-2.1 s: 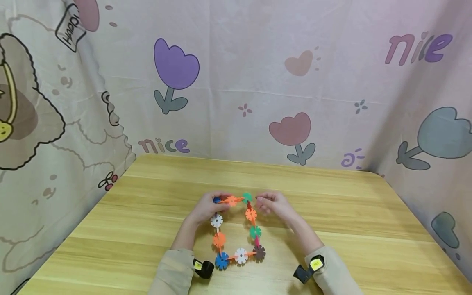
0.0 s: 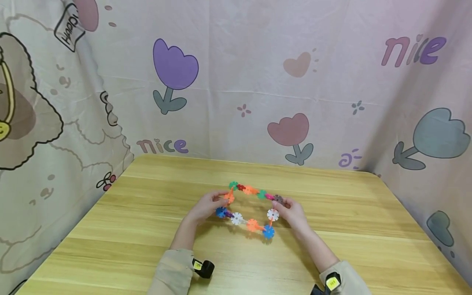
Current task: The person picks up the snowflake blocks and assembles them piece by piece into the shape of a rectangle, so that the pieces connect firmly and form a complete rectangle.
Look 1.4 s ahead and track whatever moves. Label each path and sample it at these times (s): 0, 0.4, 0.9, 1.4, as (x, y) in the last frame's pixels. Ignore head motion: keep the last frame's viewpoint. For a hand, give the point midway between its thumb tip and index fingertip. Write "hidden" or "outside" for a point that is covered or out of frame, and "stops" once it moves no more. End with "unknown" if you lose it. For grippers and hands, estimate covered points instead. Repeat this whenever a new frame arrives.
left hand: (223, 199) (224, 198) (227, 204) (227, 210)

